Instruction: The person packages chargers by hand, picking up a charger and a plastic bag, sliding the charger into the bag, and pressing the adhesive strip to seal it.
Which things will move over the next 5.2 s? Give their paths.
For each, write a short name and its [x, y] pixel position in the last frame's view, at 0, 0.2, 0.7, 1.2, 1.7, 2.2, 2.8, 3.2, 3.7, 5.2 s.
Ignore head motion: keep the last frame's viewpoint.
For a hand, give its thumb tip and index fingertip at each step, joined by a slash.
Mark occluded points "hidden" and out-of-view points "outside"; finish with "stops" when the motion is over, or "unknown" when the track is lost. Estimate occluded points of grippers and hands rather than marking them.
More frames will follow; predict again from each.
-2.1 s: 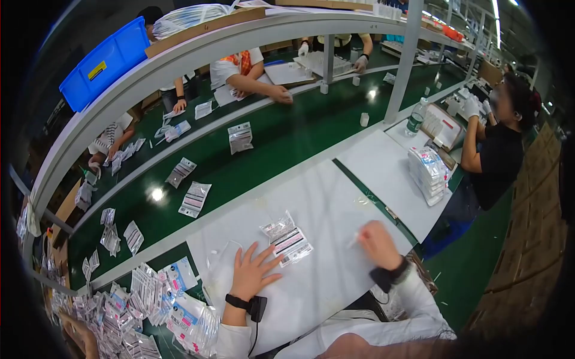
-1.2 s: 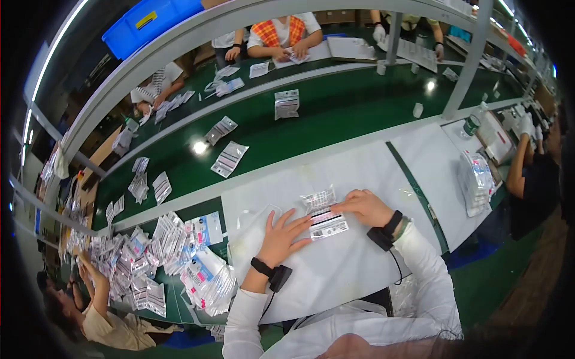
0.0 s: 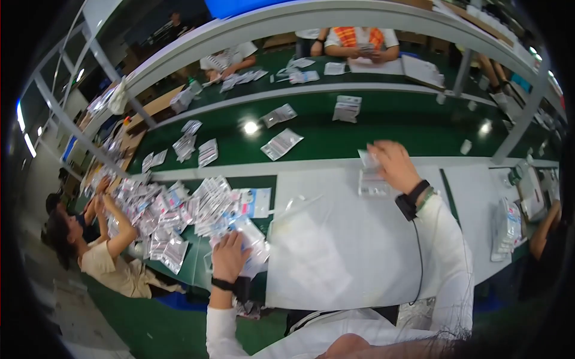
silver printed plastic bag: [372, 175] [385, 141] stops
silver printed plastic bag: [249, 244] [245, 245] [357, 214] [371, 218] [368, 218] [371, 217] [373, 218] [376, 220] [371, 224] [370, 202]
small white charger: [466, 146] [466, 146] [466, 146] [466, 146] [466, 146] [466, 146] [466, 146] [440, 168] [388, 205] [382, 217]
left hand: [248, 249]/[240, 234] [242, 246]/[236, 237] [341, 209]/[341, 199] [358, 235]/[361, 220] [353, 247]/[355, 244] [358, 232]/[365, 226] [354, 226]/[372, 219] [354, 228]/[374, 222] [351, 231]/[366, 222] [371, 220]/[380, 211]
right hand: [382, 171]/[371, 149] [392, 155]/[397, 130] [366, 209]/[367, 187] [375, 209]/[370, 197] [364, 237]/[352, 211] [372, 252]/[357, 203] [384, 199]/[389, 164] [434, 149]/[439, 137] [380, 219]/[376, 200] [371, 220]/[384, 208]

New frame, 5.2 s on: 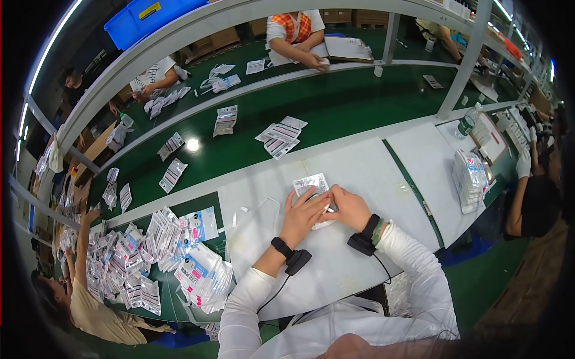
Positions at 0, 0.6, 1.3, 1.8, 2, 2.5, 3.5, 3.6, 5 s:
silver printed plastic bag: [314, 196] [323, 204] [321, 209] [315, 209] [316, 210] [315, 206] [318, 210] [316, 211] [320, 207]
left hand: [322, 211]/[329, 199] [314, 199]/[315, 193] [298, 218]/[299, 205] [295, 230]/[306, 217] [295, 231]/[308, 218] [298, 230]/[306, 220] [303, 229]/[308, 218] [303, 229]/[307, 218] [295, 229]/[309, 216]
right hand: [322, 210]/[333, 196] [331, 213]/[326, 202] [328, 221]/[320, 206] [338, 222]/[329, 212] [338, 223]/[329, 214] [311, 233]/[314, 228] [387, 232]/[390, 232] [409, 235]/[410, 236] [351, 216]/[333, 207]

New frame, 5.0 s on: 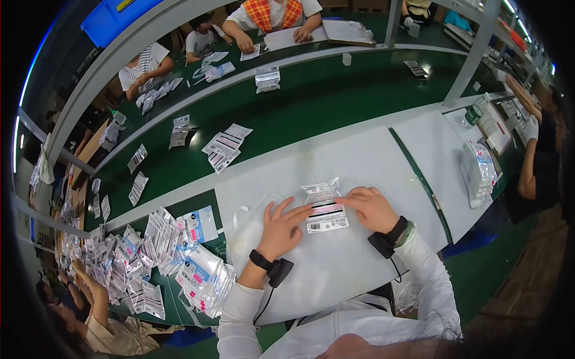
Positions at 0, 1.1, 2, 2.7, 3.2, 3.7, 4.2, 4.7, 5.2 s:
silver printed plastic bag: [324, 206] [321, 204] [316, 121] stops
silver printed plastic bag: [203, 277] [203, 277] [229, 248] [320, 211] [316, 214] [323, 214] [320, 212] [329, 203] [327, 213]
small white charger: hidden hidden hidden [448, 91] [448, 91] [448, 91] [448, 91] [448, 91] [429, 98]
left hand: [298, 226]/[312, 212] [259, 231]/[261, 220] [213, 244]/[214, 243] [321, 227]/[321, 213] [314, 254]/[318, 245] [310, 227]/[319, 216] [317, 219]/[324, 207] [320, 217]/[334, 200] [319, 228]/[334, 210]
right hand: [357, 211]/[338, 202] [332, 191]/[317, 171] [321, 204]/[315, 178] [328, 195]/[321, 172] [326, 229]/[305, 203] [335, 241]/[309, 196] [331, 238]/[308, 194] [389, 131]/[392, 107] [431, 98]/[430, 87]

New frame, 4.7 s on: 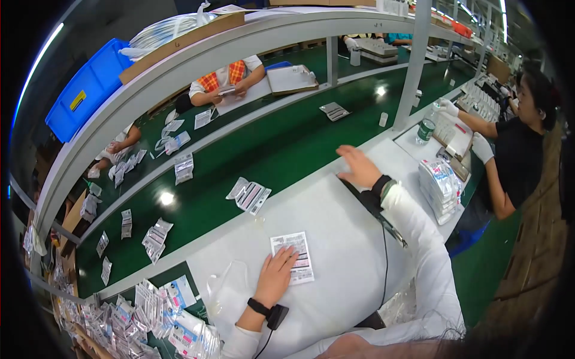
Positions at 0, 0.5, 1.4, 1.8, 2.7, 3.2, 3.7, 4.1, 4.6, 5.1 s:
small white charger: [384, 119] [380, 126] [303, 223] [289, 282] hidden hidden hidden hidden hidden hidden
left hand: [287, 271]/[297, 254] [288, 282]/[298, 263] [290, 274]/[296, 257] [294, 266]/[298, 255] [292, 263]/[295, 252] [286, 252]/[285, 248] [281, 250]/[280, 245] [287, 273]/[287, 259] [281, 285]/[285, 269] [282, 286]/[285, 271]
right hand: [341, 175]/[339, 150] [383, 125]/[380, 114] [307, 231]/[297, 213] [311, 280]/[302, 266] [306, 257]/[307, 247] [305, 260]/[300, 252] [303, 264]/[296, 256] [314, 264]/[306, 256] [318, 266]/[306, 256] [319, 258]/[310, 250]

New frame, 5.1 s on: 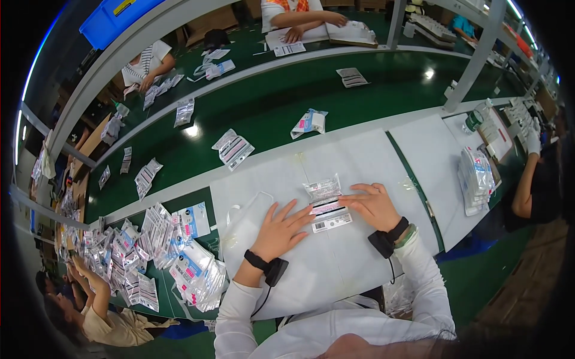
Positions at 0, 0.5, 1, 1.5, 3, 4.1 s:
left hand: [304, 232]/[313, 216] [306, 193]/[306, 194] [301, 212]/[304, 205] [300, 228]/[318, 220] [295, 230]/[313, 224] [305, 229]/[314, 211]
right hand: [350, 211]/[343, 201] [341, 220]/[333, 205] [340, 220]/[333, 203] [349, 210]/[344, 200] [403, 237]/[406, 237] [355, 210]/[340, 201]

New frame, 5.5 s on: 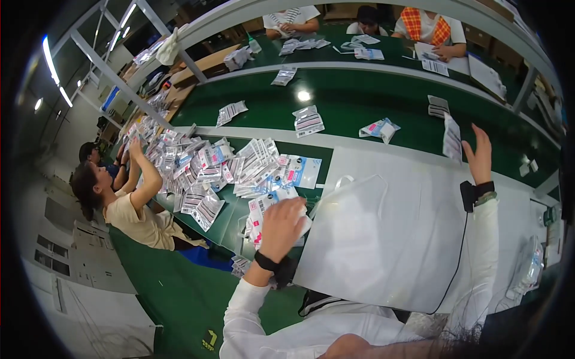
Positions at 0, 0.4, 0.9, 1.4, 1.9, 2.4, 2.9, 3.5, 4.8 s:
silver printed plastic bag: [452, 137] [432, 118] stops
silver printed plastic bag: [272, 208] [280, 214] [390, 217] [406, 220] [402, 222] [406, 221] [410, 222] [401, 217] [415, 212]
small white charger: [524, 170] [524, 170] [524, 170] [524, 170] [524, 170] [524, 170] [512, 165] [497, 160] hidden
left hand: [305, 221]/[308, 208] [281, 217]/[283, 210] [378, 205]/[376, 196] [398, 230]/[404, 220] [381, 250]/[385, 247] [392, 229]/[401, 225] [389, 226]/[410, 223] [381, 221]/[400, 216] [412, 213]/[421, 207]
right hand: [460, 151]/[464, 133] [443, 197]/[445, 182] [418, 217]/[418, 193] [416, 209]/[415, 192] [395, 239]/[390, 210] [398, 253]/[396, 203] [489, 168]/[503, 150] [475, 159]/[475, 151] [421, 220]/[427, 210]

